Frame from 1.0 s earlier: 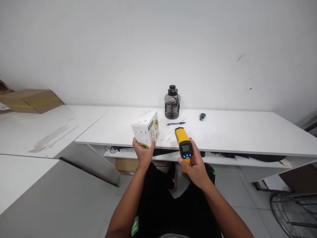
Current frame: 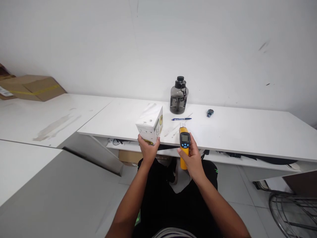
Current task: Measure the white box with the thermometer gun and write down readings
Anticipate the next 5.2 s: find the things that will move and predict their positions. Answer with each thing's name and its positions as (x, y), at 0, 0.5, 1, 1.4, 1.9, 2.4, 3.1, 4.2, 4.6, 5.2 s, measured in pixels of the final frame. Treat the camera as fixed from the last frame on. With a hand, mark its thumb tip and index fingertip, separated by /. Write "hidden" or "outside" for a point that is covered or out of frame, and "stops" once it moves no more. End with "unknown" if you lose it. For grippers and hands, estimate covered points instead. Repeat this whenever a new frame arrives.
yellow and black thermometer gun: (184, 143) (179, 141) (168, 130) (166, 132) (165, 132) (163, 128) stops
blue pen: (182, 119) (182, 119) (182, 119) (182, 119) (182, 119) (182, 119) (178, 115) (194, 122) stops
left hand: (158, 138)/(140, 132) (158, 138)/(140, 133) (160, 139)/(140, 133) (161, 132)/(142, 128) (159, 135)/(142, 129) (157, 138)/(140, 131) (187, 153)/(186, 140) (185, 146)/(186, 140) stops
right hand: (179, 148)/(190, 133) (176, 147)/(184, 131) (165, 135)/(171, 123) (166, 133)/(168, 123) (164, 134)/(165, 126) (162, 129)/(164, 123) (186, 118)/(185, 117) (187, 121)/(189, 127) stops

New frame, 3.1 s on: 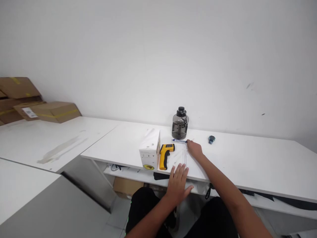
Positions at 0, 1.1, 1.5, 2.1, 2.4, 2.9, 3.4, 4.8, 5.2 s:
blue pen: (180, 141) (197, 149) (197, 149) (198, 150) (197, 150) (198, 150) (203, 150) (188, 147) (183, 146)
left hand: (191, 187)/(189, 171) (188, 178)/(189, 170) (188, 178)/(189, 171) (188, 178)/(189, 171) (188, 178)/(189, 171) (189, 178)/(190, 171) (189, 178)/(189, 170) (187, 178)/(189, 171) (185, 181)/(186, 172)
right hand: (189, 145)/(188, 143) (189, 149)/(192, 155) (190, 149)/(191, 154) (190, 149)/(193, 155) (190, 149)/(194, 155) (191, 148)/(194, 154) (194, 145)/(194, 152) (193, 145)/(193, 142) (189, 148)/(190, 144)

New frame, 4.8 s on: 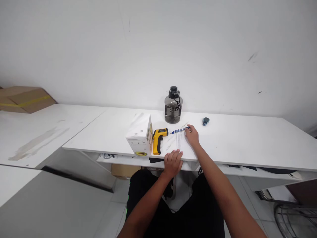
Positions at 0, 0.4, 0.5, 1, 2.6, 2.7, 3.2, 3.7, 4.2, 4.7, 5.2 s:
white box with avocado print: (140, 136) (140, 136) (140, 136) (138, 132) (163, 181) (166, 184) (163, 184) (155, 175) (132, 133) stops
yellow and black thermometer gun: (158, 139) (158, 139) (158, 139) (158, 139) (206, 206) (206, 213) (197, 216) (192, 204) (195, 176) (187, 167) (188, 168)
blue pen: (181, 130) (176, 130) stops
left hand: (180, 160)/(182, 153) (178, 164)/(179, 155) (166, 165)/(161, 157) (145, 145)/(127, 140) (148, 204)/(141, 169) (150, 207)/(142, 170) (146, 210)/(138, 173) (142, 194)/(135, 167) (142, 147)/(123, 141) stops
right hand: (186, 129)/(186, 126) (182, 131)/(183, 127) (182, 131)/(181, 129) (175, 135)/(177, 132) (193, 221)/(195, 215) (196, 230)/(196, 223) (193, 235)/(192, 228) (181, 221)/(187, 218) (183, 184)/(187, 177) (177, 175)/(181, 165) (178, 176)/(181, 168)

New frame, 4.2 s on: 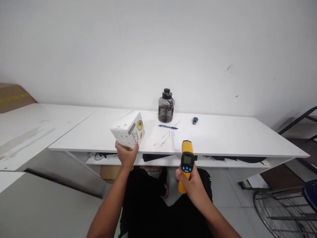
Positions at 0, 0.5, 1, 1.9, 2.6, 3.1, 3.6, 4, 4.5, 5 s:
yellow and black thermometer gun: (187, 162) (180, 156) (181, 156) (164, 153) (148, 140) stops
blue pen: (168, 127) (168, 127) (168, 127) (168, 127) (168, 127) (168, 126) (194, 116) (191, 129) (183, 129) (182, 129)
left hand: (138, 143)/(119, 138) (139, 144)/(119, 139) (140, 144)/(120, 138) (140, 143)/(121, 140) (140, 143)/(123, 140) (179, 166)/(180, 154) (177, 154)/(178, 147) stops
right hand: (177, 168)/(180, 164) (172, 162)/(175, 155) (172, 162)/(174, 157) (159, 159)/(160, 151) (147, 136)/(149, 141) (176, 129)/(176, 129) (187, 122)/(186, 123) (182, 126)/(183, 126) (175, 128)/(176, 134) (175, 130)/(176, 136)

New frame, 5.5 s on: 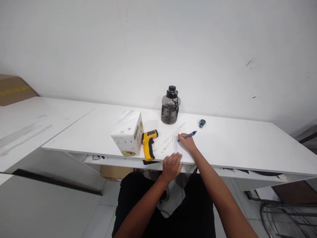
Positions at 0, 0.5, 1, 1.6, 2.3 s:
right hand: (179, 135)/(181, 141) (179, 134)/(180, 141) (179, 134)/(180, 141) (180, 135)/(182, 141) (185, 129)/(180, 133)

